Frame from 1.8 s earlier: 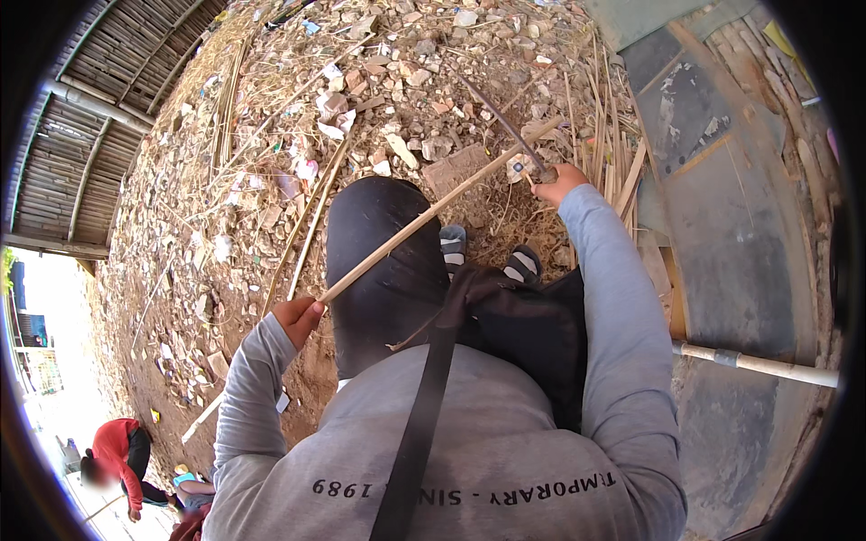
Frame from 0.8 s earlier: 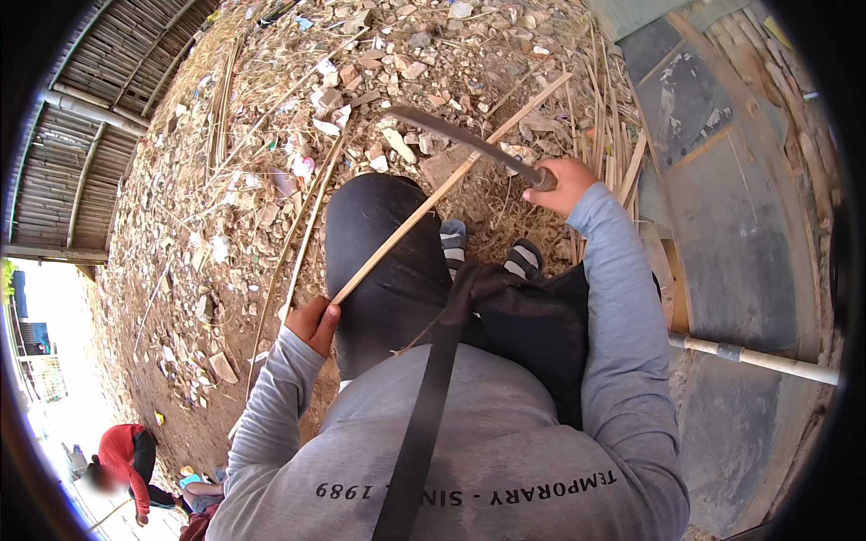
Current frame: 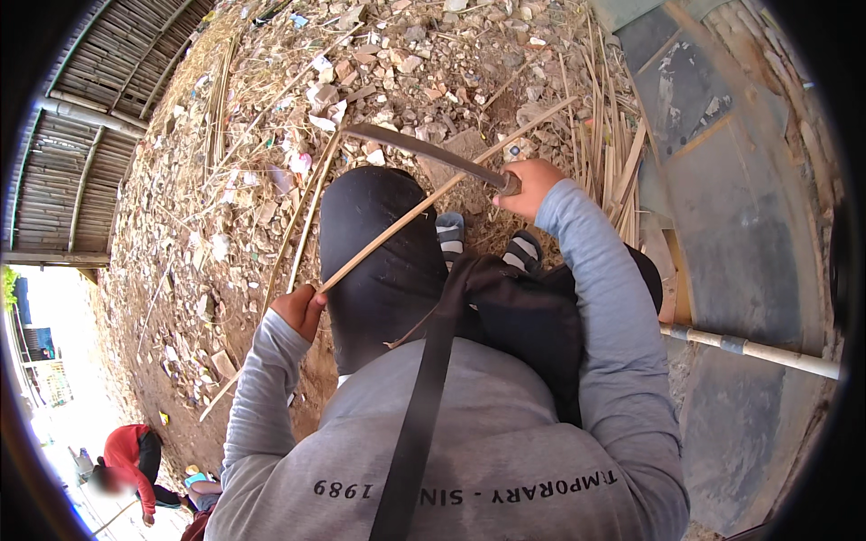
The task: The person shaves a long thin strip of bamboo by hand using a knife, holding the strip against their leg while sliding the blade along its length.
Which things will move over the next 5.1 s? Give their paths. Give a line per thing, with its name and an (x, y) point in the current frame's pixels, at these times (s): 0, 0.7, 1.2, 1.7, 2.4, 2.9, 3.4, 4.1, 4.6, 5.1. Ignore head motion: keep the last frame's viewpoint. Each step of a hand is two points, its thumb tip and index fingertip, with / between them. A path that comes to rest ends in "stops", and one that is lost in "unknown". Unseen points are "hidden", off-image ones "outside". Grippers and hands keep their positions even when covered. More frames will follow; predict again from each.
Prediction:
long-bladed knife: (433, 153) (444, 144) (408, 193) (475, 116) (521, 91) (405, 200) (470, 156) (437, 149) (419, 170) (427, 172)
left hand: (325, 294)/(311, 305) (325, 291)/(312, 303) (331, 289)/(319, 301) (333, 287)/(315, 300) (328, 288)/(324, 304) (333, 293)/(336, 316) (336, 289)/(328, 301) stops
right hand: (504, 199)/(514, 184) (500, 205)/(513, 190) (491, 216)/(500, 203) (517, 186)/(524, 176) (531, 154)/(543, 154) (477, 232)/(493, 208) (499, 198)/(509, 186) (494, 201)/(505, 187) (486, 209)/(499, 195) (501, 199)/(515, 189)

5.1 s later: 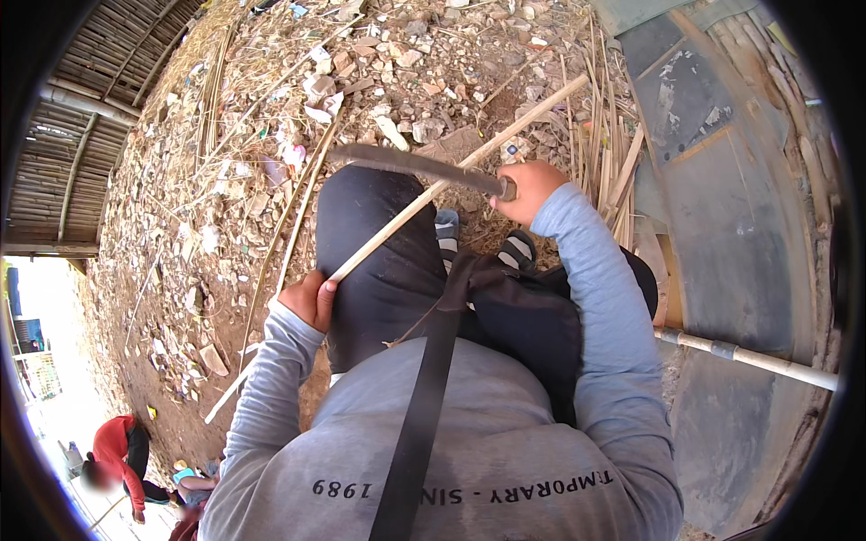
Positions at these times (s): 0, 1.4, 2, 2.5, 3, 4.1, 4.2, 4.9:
long thin bamboo strip: (402, 218) hidden (398, 202) (382, 218) (379, 219) (364, 238) (363, 234) (404, 211)
long-bladed knife: (426, 168) (457, 125) (446, 148) (443, 134) (440, 145) (514, 95) (514, 93) (419, 164)
right hand: (500, 197)/(514, 188) (509, 188)/(523, 179) (510, 193)/(520, 172) (498, 188)/(511, 174) (501, 192)/(514, 178) (535, 164)/(553, 154) (532, 162)/(548, 153) (481, 211)/(493, 200)

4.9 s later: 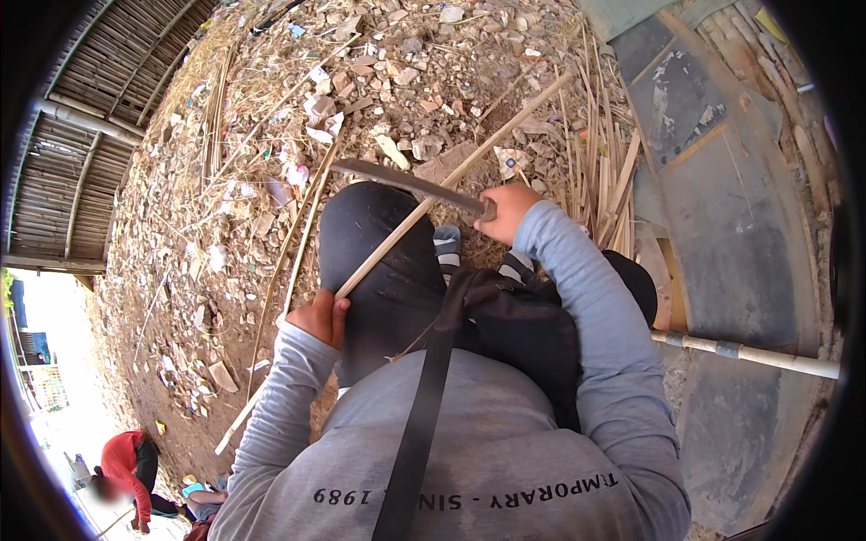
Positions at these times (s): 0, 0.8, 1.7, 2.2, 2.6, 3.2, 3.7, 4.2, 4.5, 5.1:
long thin bamboo strip: (402, 230) (394, 232) (397, 234) (395, 226) (388, 231) (385, 235) (388, 238) (394, 235) (393, 234) (402, 236)
long-bladed knife: (414, 184) (451, 140) (475, 122) (458, 135) (471, 132) (447, 166) (406, 203) (413, 195) (407, 197) (422, 180)
right hand: (477, 227)/(488, 215) (494, 197)/(505, 187) (507, 193)/(518, 180) (497, 198)/(512, 191) (500, 200)/(511, 187) (488, 220)/(498, 199) (473, 247)/(475, 222) (478, 243)/(489, 222) (470, 239)/(480, 217) (479, 234)/(483, 217)

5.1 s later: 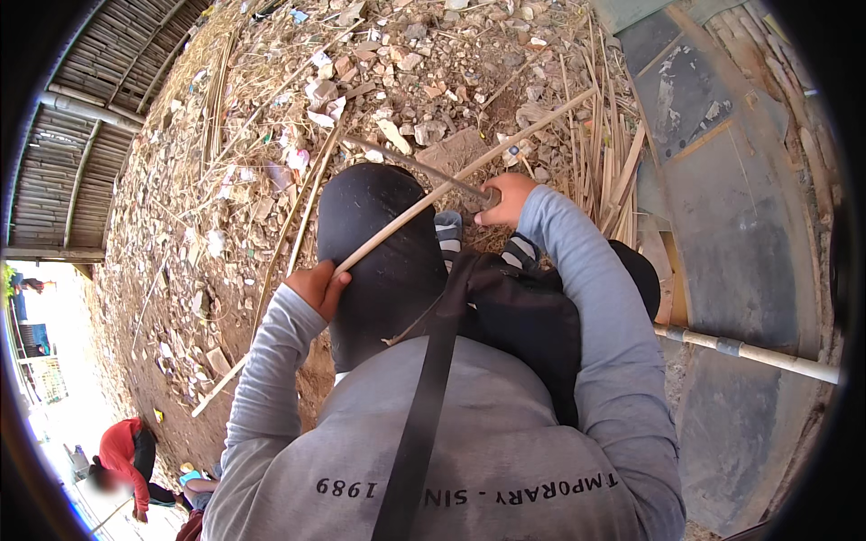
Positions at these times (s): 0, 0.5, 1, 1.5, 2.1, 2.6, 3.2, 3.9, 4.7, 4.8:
long-bladed knife: (421, 166) (427, 141) (403, 175) (441, 145) (415, 168) (442, 133) (431, 163) (427, 166) (496, 140) (494, 127)
right hand: (478, 221)/(483, 204) (483, 194)/(494, 182) (474, 218)/(485, 194) (493, 205)/(503, 190) (477, 208)/(489, 194) (490, 194)/(500, 184) (495, 210)/(507, 198) (489, 215)/(501, 195) (514, 189)/(520, 177) (517, 184)/(526, 177)

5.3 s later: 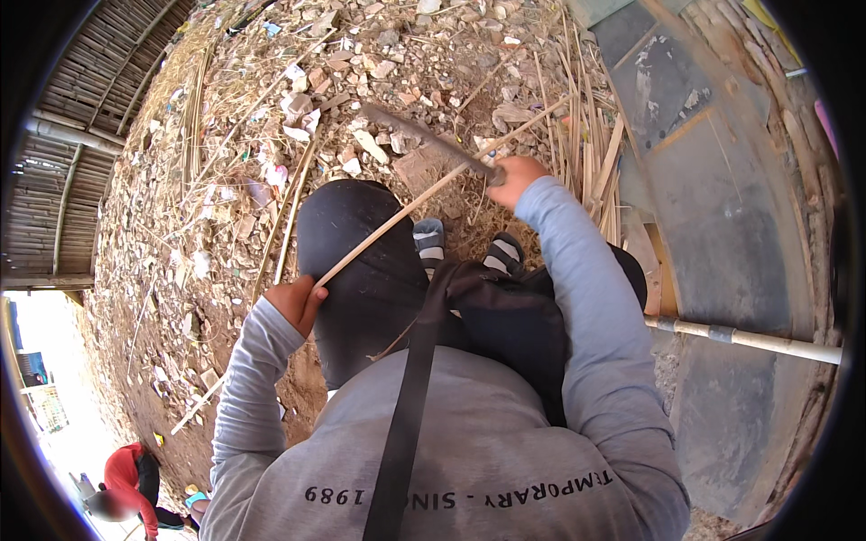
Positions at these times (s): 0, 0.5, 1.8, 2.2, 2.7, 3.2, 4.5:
long-bladed knife: (436, 139) (472, 137) (416, 156) (394, 177) (475, 148) (430, 135) (480, 148)
right hand: (492, 188)/(501, 170) (503, 193)/(507, 179) (471, 206)/(479, 194) (470, 210)/(477, 197) (484, 201)/(493, 187) (477, 195)/(488, 179) (492, 201)/(496, 184)

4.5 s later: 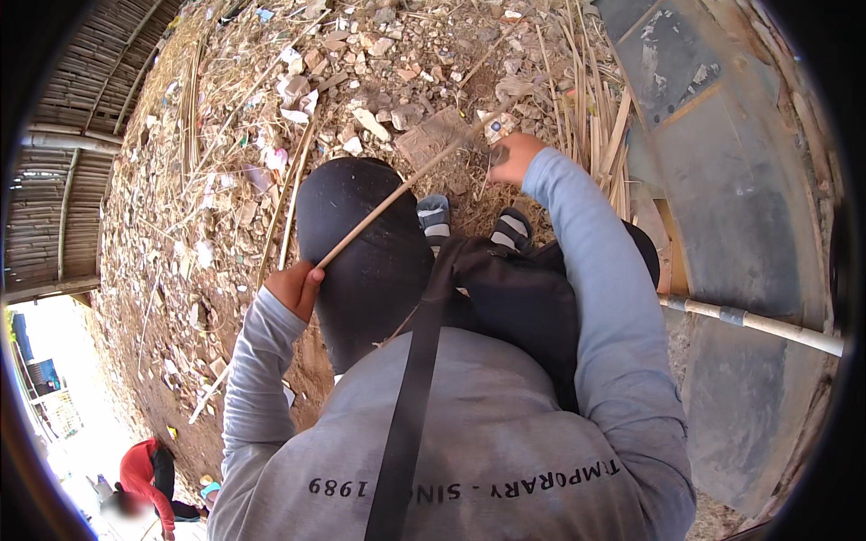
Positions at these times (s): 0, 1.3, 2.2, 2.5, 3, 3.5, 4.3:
long-bladed knife: (476, 124) (469, 95) (419, 128) (439, 104) (416, 139) stops
left hand: (318, 273)/(311, 288) (326, 276)/(311, 285) (324, 275)/(310, 285) (318, 270)/(307, 286) (316, 275)/(306, 291) (318, 275)/(309, 291) (300, 302)/(300, 326)
right hand: (491, 178)/(495, 161) (504, 162)/(515, 149) (479, 176)/(492, 164) (479, 173)/(492, 163) (488, 178)/(495, 162) (495, 170)/(501, 157) (494, 179)/(501, 161)

